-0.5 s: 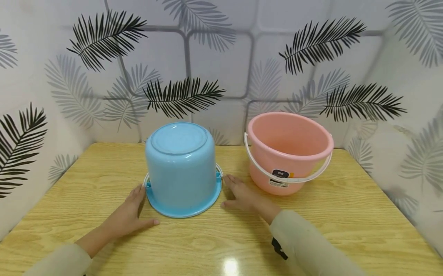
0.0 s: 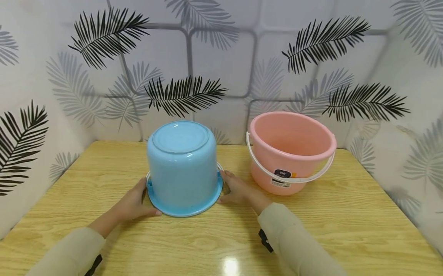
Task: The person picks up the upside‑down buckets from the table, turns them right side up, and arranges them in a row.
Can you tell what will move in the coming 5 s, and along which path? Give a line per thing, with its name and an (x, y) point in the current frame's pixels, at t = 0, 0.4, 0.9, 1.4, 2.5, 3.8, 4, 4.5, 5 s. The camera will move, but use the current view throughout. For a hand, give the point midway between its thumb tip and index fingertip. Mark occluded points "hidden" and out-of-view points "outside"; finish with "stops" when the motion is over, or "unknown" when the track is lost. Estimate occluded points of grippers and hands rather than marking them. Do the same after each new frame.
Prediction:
light blue plastic bucket: (183, 168) (183, 169) (184, 170) (184, 170) (183, 172) (181, 144) (181, 143) (180, 146) (182, 149)
left hand: (164, 188) (163, 187) (161, 190) (164, 189) (163, 190) (152, 168) (150, 166) (147, 164) (149, 163)
right hand: (220, 180) (219, 181) (220, 184) (218, 182) (220, 184) (222, 162) (221, 160) stops

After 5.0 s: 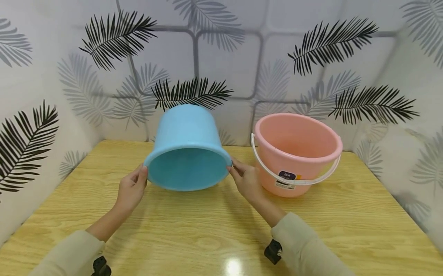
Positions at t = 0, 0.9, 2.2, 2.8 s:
left hand: (155, 162) (153, 160) (152, 151) (143, 137)
right hand: (228, 160) (228, 162) (223, 160) (220, 145)

